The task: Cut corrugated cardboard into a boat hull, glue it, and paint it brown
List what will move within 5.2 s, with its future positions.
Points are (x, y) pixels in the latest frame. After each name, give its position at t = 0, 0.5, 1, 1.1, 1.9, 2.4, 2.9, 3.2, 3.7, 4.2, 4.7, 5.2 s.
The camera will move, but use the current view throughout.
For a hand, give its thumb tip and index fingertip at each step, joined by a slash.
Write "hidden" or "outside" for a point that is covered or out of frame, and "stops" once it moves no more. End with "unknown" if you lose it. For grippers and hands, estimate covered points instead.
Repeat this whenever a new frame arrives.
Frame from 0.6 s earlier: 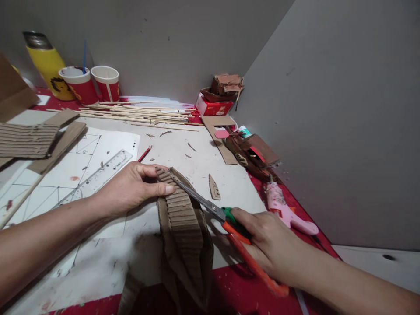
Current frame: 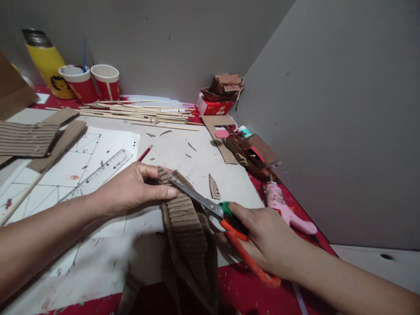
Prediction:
scissors with green and orange handles: (223, 216) (224, 216) (225, 218) (225, 217) (222, 215) (223, 217) (226, 215) (235, 183) (229, 177) stops
corrugated cardboard boat hull: (188, 233) (188, 233) (188, 232) (188, 232) (189, 236) (190, 236) (188, 239) (188, 239) (191, 238) (191, 241) (190, 239) (180, 236)
left hand: (181, 192)/(185, 189) (179, 189)/(183, 192) (179, 186)/(186, 188) (180, 186)/(186, 189) (182, 191)/(188, 199) (181, 192)/(176, 205) (182, 195)/(180, 207) (181, 195)/(182, 204) (181, 197)/(191, 196) (176, 199)/(192, 189) (180, 198)/(182, 168) (184, 193)/(193, 188)
right hand: (219, 226)/(234, 229) (217, 231)/(236, 231) (219, 230)/(233, 232) (218, 231)/(235, 232) (216, 229)/(231, 229) (216, 232)/(230, 232) (218, 229)/(233, 232) (234, 196)/(247, 198) (201, 196)/(202, 198) (187, 203)/(190, 201) (188, 202)/(195, 202) (186, 205)/(190, 201)

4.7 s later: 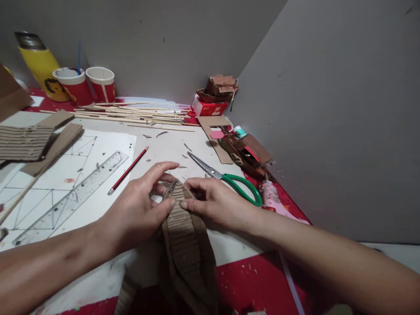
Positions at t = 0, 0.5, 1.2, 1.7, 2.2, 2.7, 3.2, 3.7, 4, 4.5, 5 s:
corrugated cardboard boat hull: (186, 240) (176, 237) (174, 237) (173, 237) (172, 240) (169, 241) (167, 250) (165, 274) (166, 288) (183, 261) (184, 259)
left hand: (175, 199)/(177, 169) (179, 194)/(189, 189) (176, 200)/(190, 187) (177, 198)/(189, 190) (174, 203)/(186, 200) (183, 202)/(191, 193) (180, 208)/(189, 200) (186, 212)/(192, 220) (195, 223)/(195, 228) (200, 212)/(202, 201) (200, 205)/(208, 206)
right hand: (184, 203)/(190, 202) (182, 206)/(186, 202) (185, 209)/(183, 205) (184, 203)/(181, 201) (182, 205)/(181, 202) (186, 199)/(186, 199) (185, 202)/(184, 197) (194, 205)/(186, 204) (195, 209)/(184, 214) (196, 213)/(200, 227) (190, 208)/(190, 207)

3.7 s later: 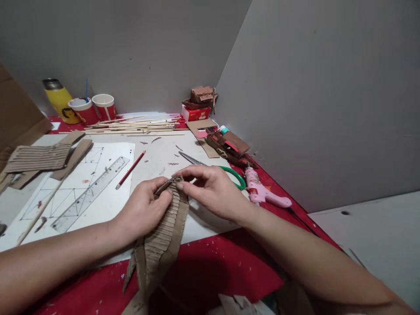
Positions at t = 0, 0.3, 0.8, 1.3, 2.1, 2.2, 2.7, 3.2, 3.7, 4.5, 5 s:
corrugated cardboard boat hull: (161, 233) (163, 242) (175, 225) (175, 222) (164, 197) (163, 199) (158, 200) (159, 200) (155, 215) (152, 228) (155, 232)
left hand: (175, 191)/(181, 198) (181, 197)/(183, 203) (182, 187)/(186, 182) (179, 180)/(189, 183) (171, 169)/(175, 167) (177, 176)/(176, 169) (172, 167)/(172, 169) (165, 163)/(174, 174) (159, 160)/(179, 180) (173, 174)/(185, 204) (180, 178)/(187, 210)
right hand: (180, 185)/(174, 185) (180, 188)/(173, 192) (183, 192)/(187, 202) (177, 188)/(179, 189) (177, 212)/(161, 200) (172, 217)/(157, 202) (168, 206)/(155, 194) (168, 224)/(169, 228) (185, 182)/(183, 175) (178, 196)/(174, 192) (178, 195)/(177, 193)

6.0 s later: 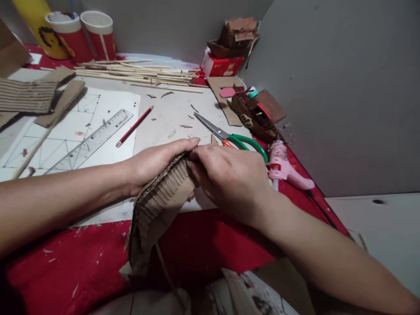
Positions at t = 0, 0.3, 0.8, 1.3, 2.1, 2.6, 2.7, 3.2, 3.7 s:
corrugated cardboard boat hull: (162, 199) (160, 200) (160, 196) (166, 190) (176, 183) (174, 189) (173, 192) (172, 197) (176, 211)
left hand: (199, 139)/(202, 166) (197, 141)/(202, 166) (195, 131)/(202, 156) (191, 122)/(217, 140) (195, 147)/(197, 142) (197, 140)/(195, 151) (199, 140)/(197, 150) (194, 143)/(200, 150) (194, 156)/(198, 167)
right hand: (193, 161)/(191, 161) (191, 160)/(189, 164) (189, 164)/(184, 157) (192, 154)/(199, 149) (200, 150)/(200, 150) (196, 159)/(199, 168) (194, 160)/(198, 171) (195, 157)/(188, 157) (198, 154)/(192, 160)

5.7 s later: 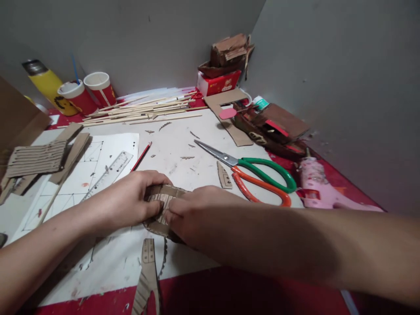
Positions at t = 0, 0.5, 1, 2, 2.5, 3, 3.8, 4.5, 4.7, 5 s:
corrugated cardboard boat hull: (165, 211) (187, 220) (187, 211) (186, 210) (183, 208) (175, 210) (174, 201) (168, 209) stops

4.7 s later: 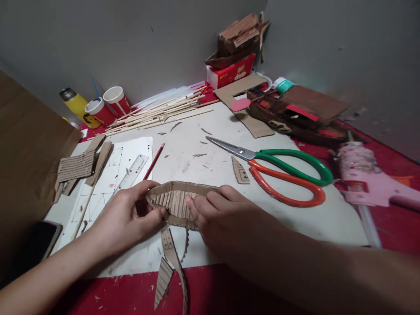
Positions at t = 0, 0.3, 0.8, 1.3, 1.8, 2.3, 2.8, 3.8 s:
corrugated cardboard boat hull: (183, 203) (184, 203) (184, 204) (184, 204) (185, 204) (185, 206) (187, 206) (187, 194)
left hand: (163, 207)/(164, 192) (161, 201)/(166, 200) (159, 198)/(151, 203) (162, 222)/(172, 206) (164, 220)/(172, 214) (155, 226)/(165, 220) (166, 223)/(174, 226) (175, 179)/(175, 152)
right hand: (204, 221)/(199, 217) (202, 223)/(194, 218) (201, 224)/(192, 217) (203, 224)/(192, 217) (207, 229)/(198, 223) (210, 229)/(201, 228) (209, 230)/(208, 231) (196, 232)/(182, 211)

